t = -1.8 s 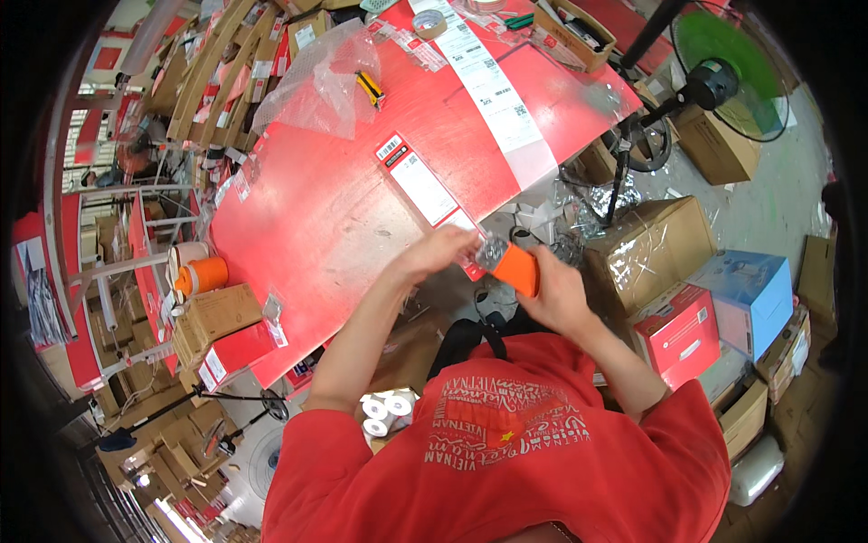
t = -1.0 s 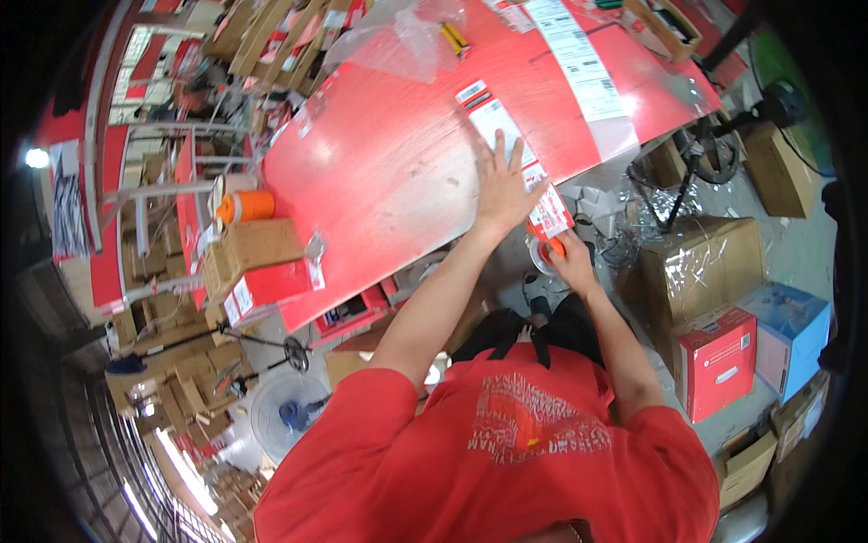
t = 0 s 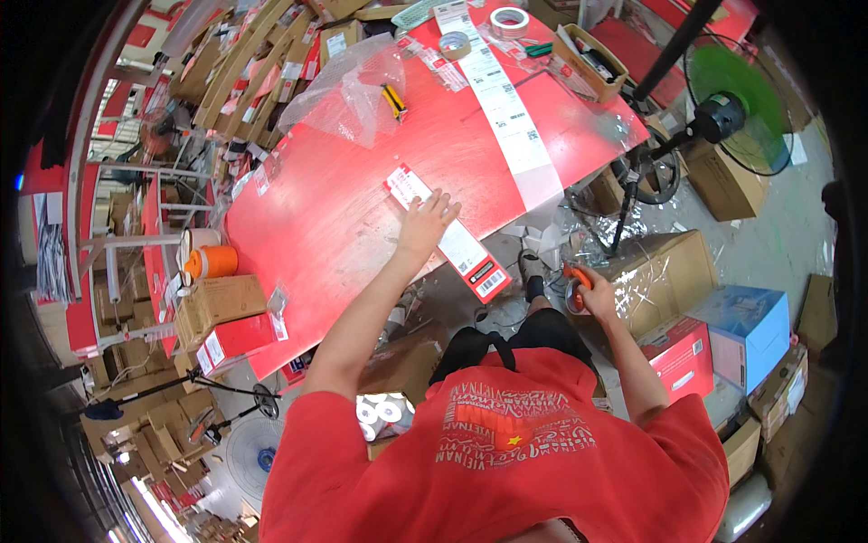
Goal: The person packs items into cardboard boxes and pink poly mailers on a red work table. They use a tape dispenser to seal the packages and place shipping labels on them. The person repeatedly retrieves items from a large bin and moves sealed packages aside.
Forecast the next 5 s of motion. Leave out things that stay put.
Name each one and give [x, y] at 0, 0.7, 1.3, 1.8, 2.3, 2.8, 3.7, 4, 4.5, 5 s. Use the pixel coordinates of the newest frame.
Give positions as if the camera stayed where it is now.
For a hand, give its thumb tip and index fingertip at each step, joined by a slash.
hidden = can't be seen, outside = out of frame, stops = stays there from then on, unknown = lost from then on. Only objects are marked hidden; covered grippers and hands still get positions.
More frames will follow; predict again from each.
long red and white product box: [446, 232] [450, 230] [438, 234] [435, 231] [435, 231] [435, 231] [439, 226] [437, 255] hidden hidden
orange tape dispenser: [578, 286] [509, 314] [494, 310] [570, 108] stops
left hand: [433, 218]/[457, 191] [469, 249]/[463, 233] [453, 257]/[447, 215] [511, 220]/[514, 217] [563, 249]/[567, 242] [510, 214]/[497, 197] [455, 221]/[410, 208] [432, 254]/[392, 240] [435, 340]/[436, 341] [443, 414]/[450, 414]
right hand: [579, 286]/[579, 262] [510, 334]/[500, 300] [495, 319]/[487, 297] [549, 141]/[550, 117] [567, 237]/[566, 227] [500, 107]/[486, 93] [517, 252]/[512, 247] [495, 280]/[464, 240] [380, 204]/[383, 216] [419, 351]/[417, 348]

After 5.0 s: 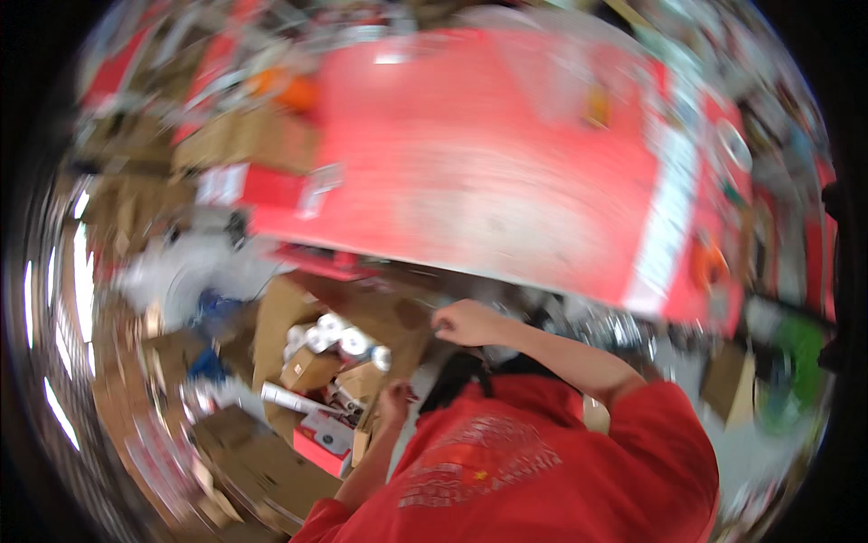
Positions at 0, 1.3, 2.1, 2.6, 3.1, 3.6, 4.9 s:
long brown cardboard box: hidden hidden [499, 178] [450, 215] stops
red and white Parroti box with blue circle: [324, 443] [324, 443] [320, 417] [336, 376] [327, 369] [349, 340] [348, 379]
large flat brown Parroti box: hidden [370, 428] [370, 428] [368, 430] [288, 428] [314, 410] [324, 421]
left hand: [404, 382]/[409, 386] [373, 416]/[375, 417] [323, 428]/[316, 427] [365, 435]/[348, 418] [276, 455]/[267, 452] [339, 438]/[351, 439] [325, 437]/[315, 439]
right hand: [440, 335]/[437, 328] [252, 163]/[241, 125] [536, 170]/[551, 164] [392, 379]/[389, 365] [350, 383]/[325, 372] [326, 308]/[326, 296] [346, 384]/[314, 367]

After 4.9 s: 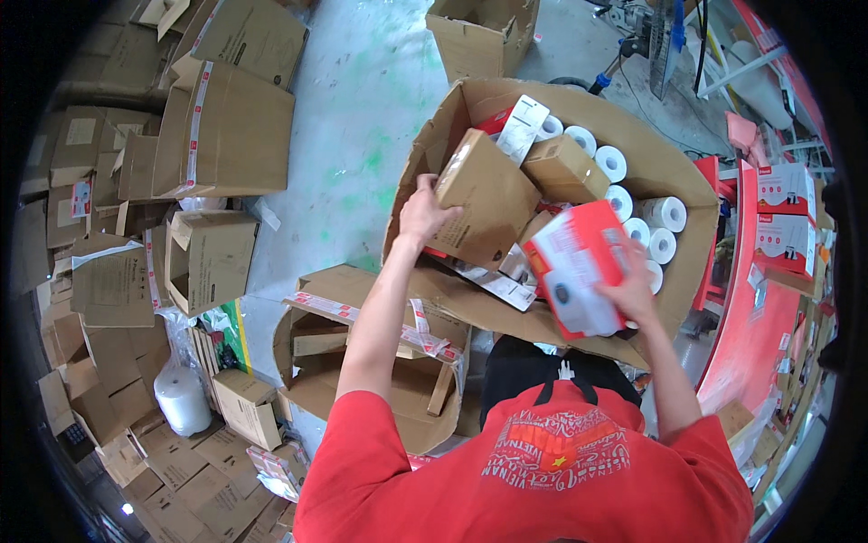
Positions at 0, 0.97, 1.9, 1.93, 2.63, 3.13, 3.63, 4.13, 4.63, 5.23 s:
red and white Parroti box with blue circle: [583, 269] [652, 223] stops
large flat brown Parroti box: [481, 200] [620, 161] [620, 161] [620, 161] [620, 161] [620, 161] [620, 161] [620, 161] [659, 136] [586, 255]
small flat brown cardboard box: [537, 228] [555, 261] [629, 253] [630, 250] [611, 217] [611, 217] [611, 217] [611, 217] [611, 217] hidden
small taped brown cardboard box: [566, 170] [566, 170] [566, 170] [566, 170] [566, 170] [566, 170] [561, 182] [522, 258] [522, 258] hidden
bunch of white rolls with red labels: hidden hidden [502, 228] [501, 231] [477, 266] [473, 257] [486, 260] [486, 260] hidden hidden
clear plastic bag of white and blue items: hidden [525, 258] [525, 258] [525, 258] [525, 271] [580, 272] [589, 292] [562, 312] [558, 291] [578, 311]
left hand: [461, 212]/[434, 179] [506, 263]/[504, 247] [485, 249]/[498, 233] [478, 255]/[493, 241] [436, 304]/[455, 289] [436, 288]/[447, 269] [562, 193]/[570, 148] [560, 193]/[546, 146] [649, 164]/[663, 154] [547, 373]/[538, 358]
right hand: [596, 288]/[616, 234] [537, 259]/[536, 230] [630, 307]/[653, 281] [630, 306]/[651, 280] [532, 259]/[532, 257] [611, 307]/[606, 300] [624, 352]/[618, 333] [582, 339]/[579, 326] [576, 352]/[583, 320] [580, 398]/[574, 401]

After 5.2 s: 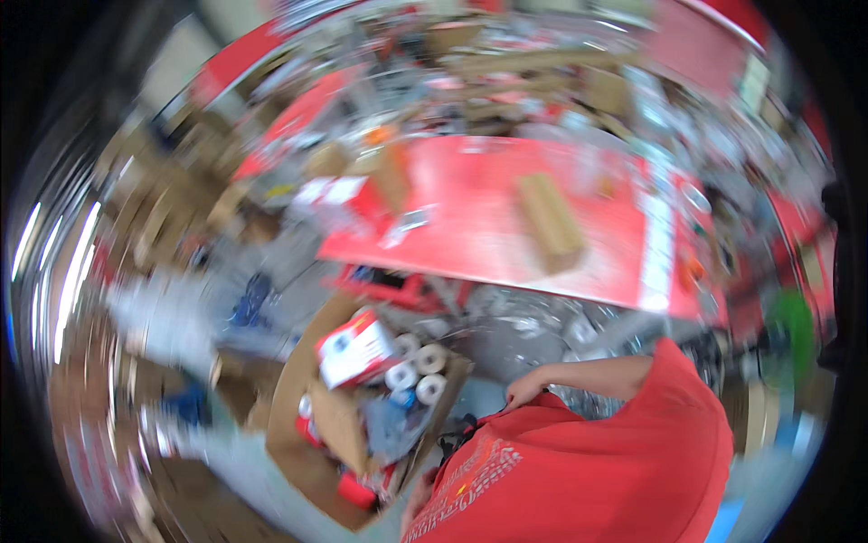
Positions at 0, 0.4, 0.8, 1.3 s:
left hand: [438, 455]/[437, 456] [478, 420]/[469, 423] [679, 357]/[673, 376] [721, 297]/[716, 302]
right hand: [500, 411]/[515, 410] [617, 432]/[619, 427] [737, 461]/[734, 446] [679, 426]/[678, 414]

